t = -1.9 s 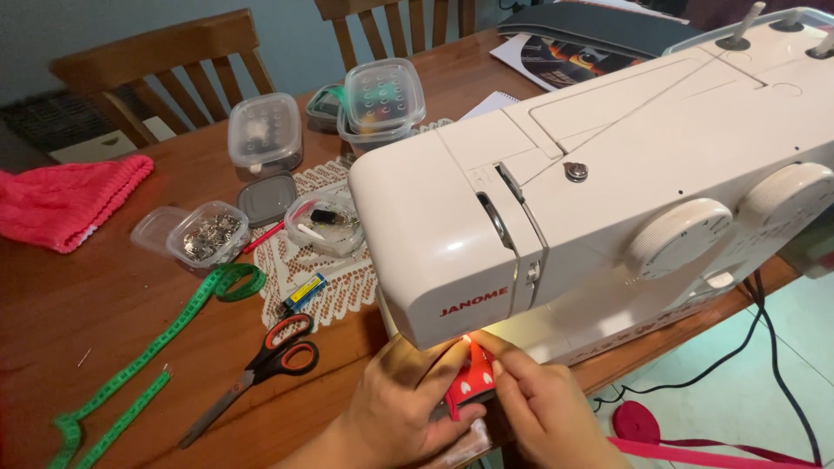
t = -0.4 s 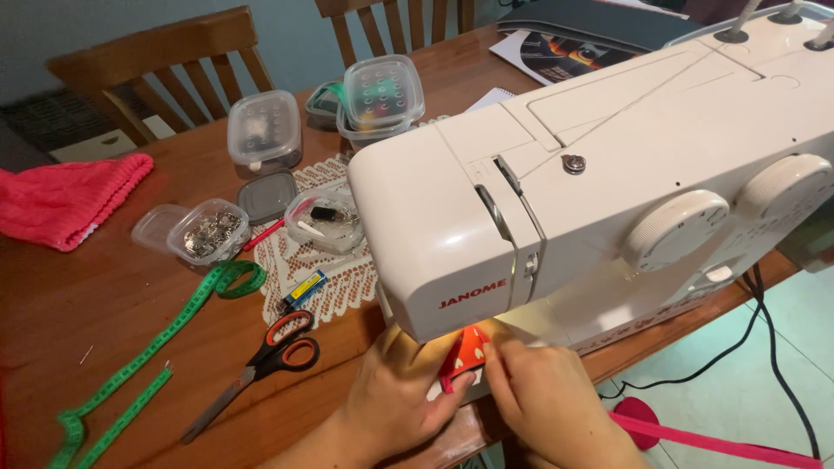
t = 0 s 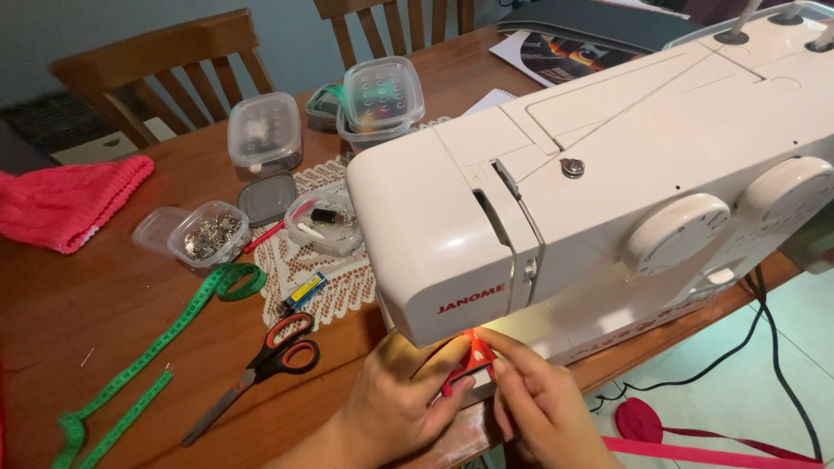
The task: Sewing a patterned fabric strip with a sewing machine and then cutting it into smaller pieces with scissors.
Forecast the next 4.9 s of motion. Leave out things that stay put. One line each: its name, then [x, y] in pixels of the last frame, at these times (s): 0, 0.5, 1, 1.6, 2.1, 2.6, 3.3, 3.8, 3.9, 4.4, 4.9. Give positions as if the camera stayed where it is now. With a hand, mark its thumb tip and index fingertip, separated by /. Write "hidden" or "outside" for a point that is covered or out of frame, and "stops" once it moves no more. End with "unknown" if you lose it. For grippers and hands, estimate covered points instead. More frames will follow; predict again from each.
pink binding ribbon: [678, 452] [677, 447] [677, 442] [679, 435] [677, 446] [674, 442] stops
left hand: [469, 377]/[470, 337] [472, 381]/[470, 344] [465, 376]/[474, 350] [477, 385]/[468, 338] [471, 383]/[467, 340] [470, 382]/[468, 338] [471, 383]/[471, 345] [470, 383]/[463, 329] [470, 386]/[460, 329] [464, 388]/[453, 336] [463, 389]/[451, 334]
right hand: [497, 366]/[472, 331] [501, 384]/[483, 339] [497, 376]/[478, 333] [489, 368]/[480, 333] [499, 368]/[478, 337] [501, 382]/[480, 340] [498, 384]/[480, 339] [489, 381]/[490, 359] [486, 378]/[490, 359] [489, 375]/[502, 380] [491, 374]/[496, 360]

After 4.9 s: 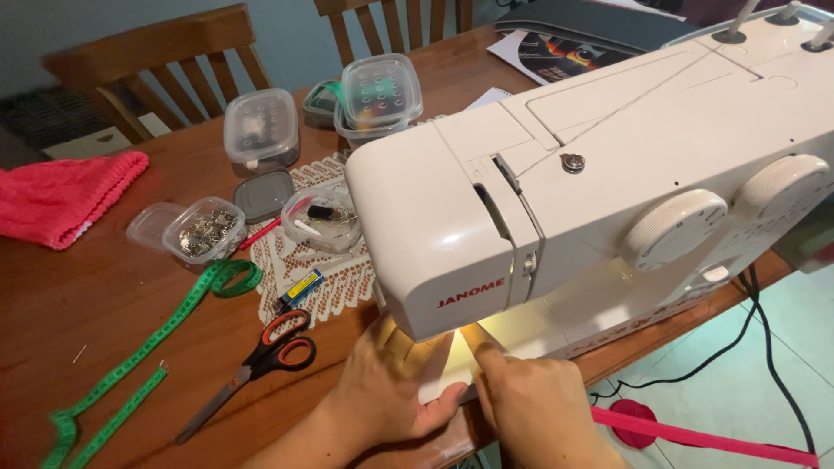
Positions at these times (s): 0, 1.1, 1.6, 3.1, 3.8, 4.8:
red heart-patterned fabric strip: hidden hidden hidden [361, 215] [367, 247] [341, 281]
pink binding ribbon: [667, 433] [665, 433] [539, 388] [539, 388] [539, 388] [549, 388]
left hand: [461, 385]/[449, 331] [458, 385]/[444, 325] [467, 392]/[469, 328] [371, 274]/[389, 266] [399, 286]/[402, 265] [414, 291]/[423, 279]
right hand: [489, 371]/[494, 358] [490, 369]/[496, 365] [675, 309]/[748, 280] [548, 280]/[541, 289] [525, 300]/[545, 312] unknown

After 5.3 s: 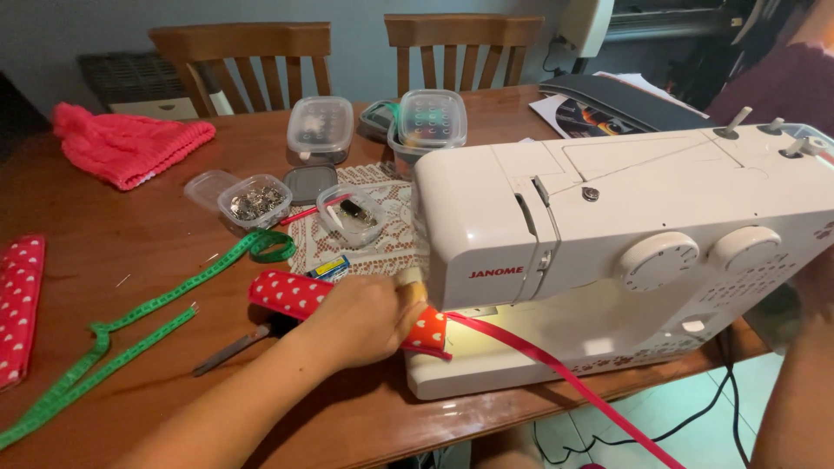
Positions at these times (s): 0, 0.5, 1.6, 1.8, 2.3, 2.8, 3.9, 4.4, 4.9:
red heart-patterned fabric strip: [345, 313] [287, 386] [297, 414] [294, 414] [285, 421] [298, 421] [292, 427] outside outside
black and orange scissors: [262, 332] [262, 332] [268, 340] [240, 335] [343, 384] [439, 429] [426, 428] [418, 431] [299, 417]
pink binding ribbon: [573, 380] [503, 408] hidden hidden [467, 399] [509, 417] [512, 427] [512, 427] hidden
left hand: [421, 307]/[392, 309] [367, 365]/[351, 369] [393, 397]/[415, 364] [411, 394]/[403, 382] [388, 378]/[398, 376] [394, 383]/[403, 393] [392, 382]/[394, 398] outside/[359, 458] outside

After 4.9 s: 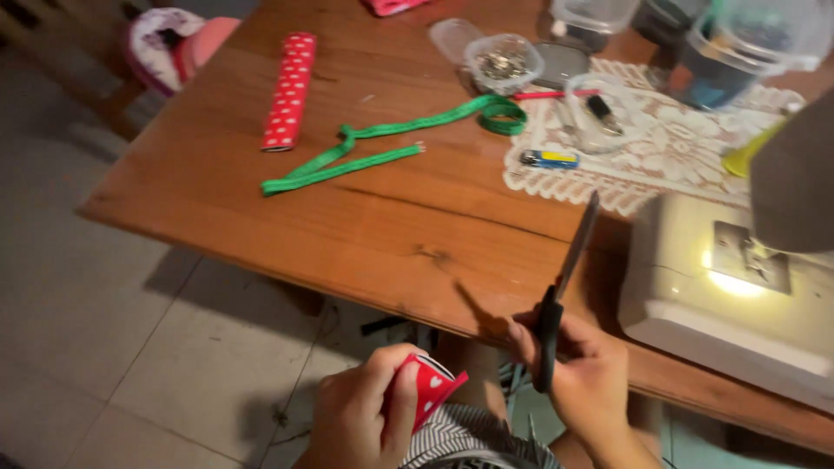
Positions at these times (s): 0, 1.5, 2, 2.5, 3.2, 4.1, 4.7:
red heart-patterned fabric strip: [424, 397] [403, 411] [412, 423] [414, 439] [414, 409] [497, 230] [497, 230]
red heart-patterned fabric strip: [289, 91] [289, 91] [289, 91] [289, 91] [289, 91] [332, 99] [396, 200]
black and orange scissors: [558, 289] [466, 422] [457, 421] [454, 421] [472, 389] [520, 180] [579, 181]
left hand: [408, 373]/[420, 352] [384, 388]/[396, 370] [395, 392]/[407, 386] [403, 403]/[414, 397] [397, 372]/[415, 360] [347, 125]/[308, 111] [334, 227]/[336, 226]
right hand: [515, 339]/[520, 333] [480, 463]/[524, 461] [486, 467]/[521, 450] [473, 451]/[515, 448] [447, 442]/[468, 438] [520, 218]/[537, 211] [531, 222]/[537, 204]

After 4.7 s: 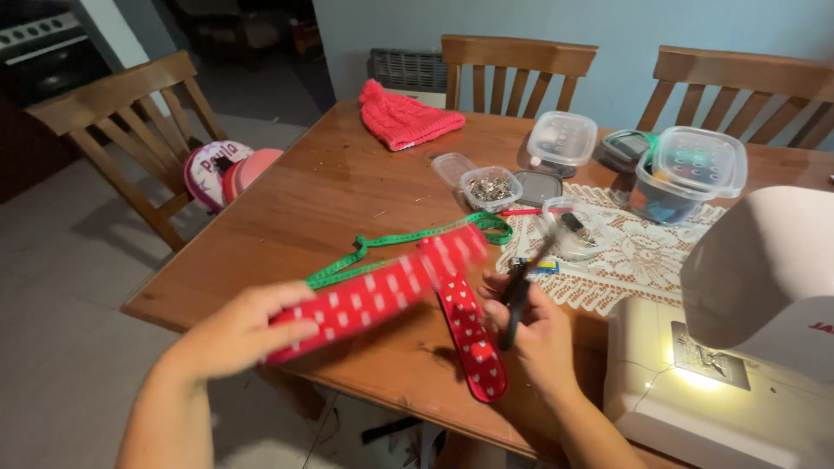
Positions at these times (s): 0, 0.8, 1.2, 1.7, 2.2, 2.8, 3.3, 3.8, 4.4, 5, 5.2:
red heart-patterned fabric strip: [371, 294] [413, 434] [420, 429] [422, 429] [414, 422] [409, 443] [412, 443] [426, 446] [431, 457] [411, 405] [421, 393]
black and orange scissors: [524, 274] [580, 374] [593, 380] [604, 397] [594, 412] [591, 374] [592, 376] [607, 404] [606, 414] [622, 407] [591, 385]
left hand: [316, 322]/[318, 321] [442, 399]/[455, 398] [373, 367]/[386, 398] [414, 400]/[416, 400] [454, 417]/[456, 416] [410, 370]/[412, 382] [451, 435]/[469, 408] [445, 423]/[447, 432] [437, 444]/[435, 435] [451, 421]/[448, 423] [453, 415]/[452, 416]
right hand: [488, 310]/[493, 294] [496, 407]/[504, 399] [505, 408]/[515, 398] [510, 413]/[519, 402] [499, 425]/[509, 412] [503, 413]/[512, 404] [503, 419]/[512, 407] [506, 436]/[516, 421] [504, 439]/[515, 429] [541, 451]/[531, 420] [510, 424]/[526, 413]

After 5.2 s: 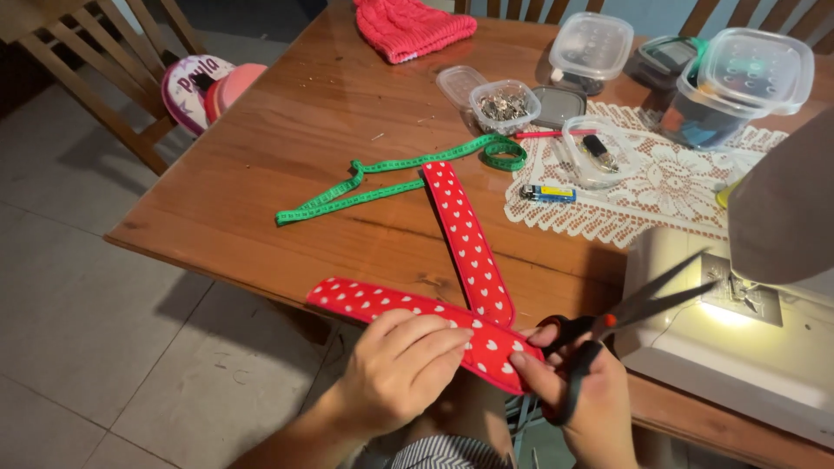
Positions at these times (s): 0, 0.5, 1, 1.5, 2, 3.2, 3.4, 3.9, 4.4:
red heart-patterned fabric strip: [424, 328] [422, 308] [421, 303] [423, 299] [422, 301] [426, 302] stops
black and orange scissors: [607, 322] [559, 309] [569, 417] [551, 409] [545, 399] [558, 391] [561, 392] [532, 378] [508, 365]
left hand: [459, 353]/[458, 353] [456, 342]/[471, 336] [470, 341]/[460, 344] [469, 340]/[467, 333] [470, 351]/[468, 333] [333, 340]/[344, 332] [425, 326]/[424, 320] [423, 313]/[425, 317] [422, 316]/[422, 322]
right hand: [517, 359]/[534, 348] [521, 344]/[533, 330] outside/[623, 420] [608, 452]/[630, 449] [617, 430]/[634, 446] [613, 431]/[637, 424] [618, 436]/[639, 427] [589, 428]/[610, 413] [582, 394]/[589, 397]

